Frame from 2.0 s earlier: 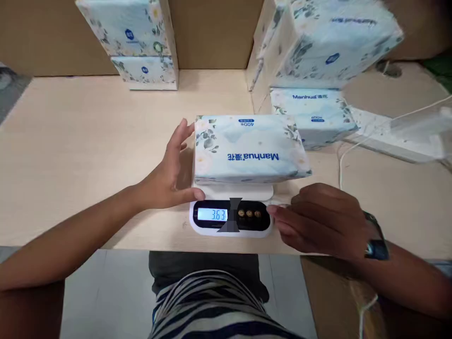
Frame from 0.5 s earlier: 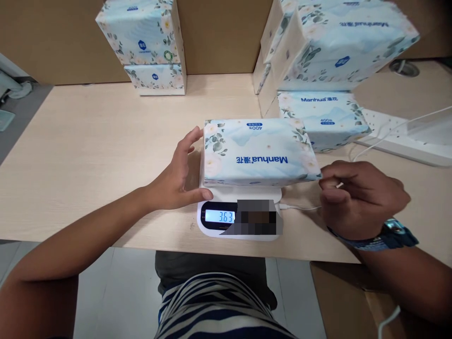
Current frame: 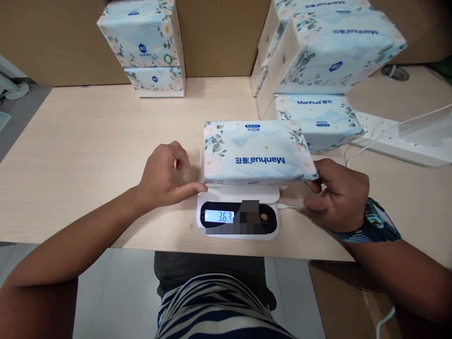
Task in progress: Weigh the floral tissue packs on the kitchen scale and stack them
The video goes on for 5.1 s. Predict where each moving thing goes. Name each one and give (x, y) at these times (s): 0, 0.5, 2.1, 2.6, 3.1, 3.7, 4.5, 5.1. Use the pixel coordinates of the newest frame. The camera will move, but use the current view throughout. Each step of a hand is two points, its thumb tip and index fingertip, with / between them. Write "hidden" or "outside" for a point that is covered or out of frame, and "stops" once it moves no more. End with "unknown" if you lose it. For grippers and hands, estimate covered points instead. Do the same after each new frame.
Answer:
floral tissue pack: (257, 153) (252, 154) (249, 162) (251, 162) (242, 178) (232, 174) (151, 105) (147, 107)
left hand: (209, 194)/(187, 168) (218, 186)/(186, 186) (195, 175)/(187, 182) (191, 171)/(182, 182) (200, 216)/(184, 119) (203, 208)/(176, 119) (145, 129)/(138, 119) (131, 125)/(109, 106)
right hand: (306, 209)/(313, 190) (271, 188)/(287, 194) (277, 198)/(277, 206) (274, 201)/(278, 208) unknown

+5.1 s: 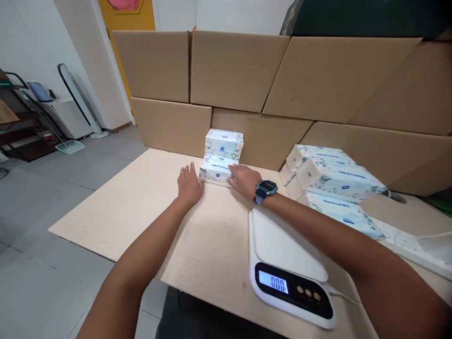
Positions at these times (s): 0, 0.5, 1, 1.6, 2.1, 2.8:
floral tissue pack: (218, 170) (228, 164) stops
floral tissue pack: (343, 217) (343, 217) (343, 217) (354, 221) (297, 231) (301, 228)
left hand: (201, 178)/(191, 163) (229, 189)/(234, 170) (356, 186)/(310, 170) (331, 209)/(315, 200) unknown
right hand: (229, 177)/(226, 166) (391, 201)/(376, 189) (419, 209)/(423, 210) (443, 289)/outside (317, 261)/(352, 219) (307, 262)/(325, 221)

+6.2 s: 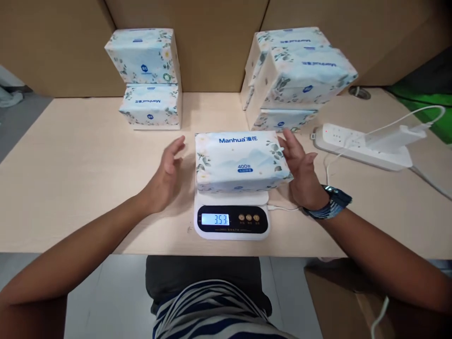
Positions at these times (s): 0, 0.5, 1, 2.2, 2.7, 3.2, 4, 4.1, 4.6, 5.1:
left hand: (161, 168)/(184, 136) (184, 178)/(203, 142) (267, 260)/(300, 233) (307, 215)/(335, 193) (309, 213)/(337, 191) (392, 234)/(410, 210) unknown
right hand: (313, 158)/(285, 127) (262, 168)/(249, 147) (261, 170)/(250, 147) (258, 168)/(252, 142) (260, 167)/(252, 144) (251, 168)/(249, 147) (260, 173)/(251, 150) (260, 174)/(250, 152) (266, 177)/(249, 161) (268, 179)/(251, 165)

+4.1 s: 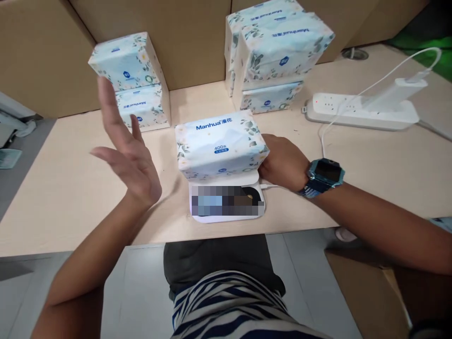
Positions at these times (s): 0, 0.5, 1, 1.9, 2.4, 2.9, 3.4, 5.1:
left hand: (91, 148)/(109, 65) (131, 142)/(156, 117) (133, 143)/(168, 123) (140, 166)/(169, 129) (179, 164)/(182, 130) (146, 160)/(155, 120) (131, 158)/(146, 117) outside/(21, 36)
right hand: (250, 157)/(238, 137) (257, 159)/(237, 146) (259, 161)/(240, 150) (270, 163)/(282, 107) (250, 168)/(252, 135) (252, 181)/(278, 123) (254, 184)/(280, 117) unknown

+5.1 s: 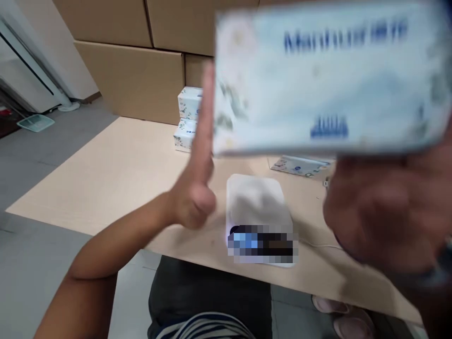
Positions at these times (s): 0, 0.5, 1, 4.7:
floral tissue pack: (328, 80) (189, 118) (194, 118) (194, 118)
floral tissue pack: (324, 145) (324, 145) (324, 145) (281, 185)
left hand: (203, 188)/(218, 96) (153, 89)/(186, 93) (129, 83)/(144, 80) unknown

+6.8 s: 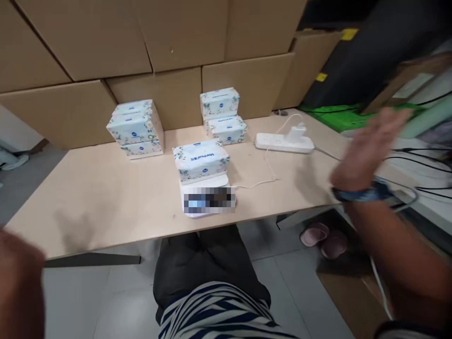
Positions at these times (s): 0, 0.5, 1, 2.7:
floral tissue pack: (201, 159) hidden (139, 164) (142, 150)
floral tissue pack: (227, 130) (227, 130) (227, 130) (229, 113)

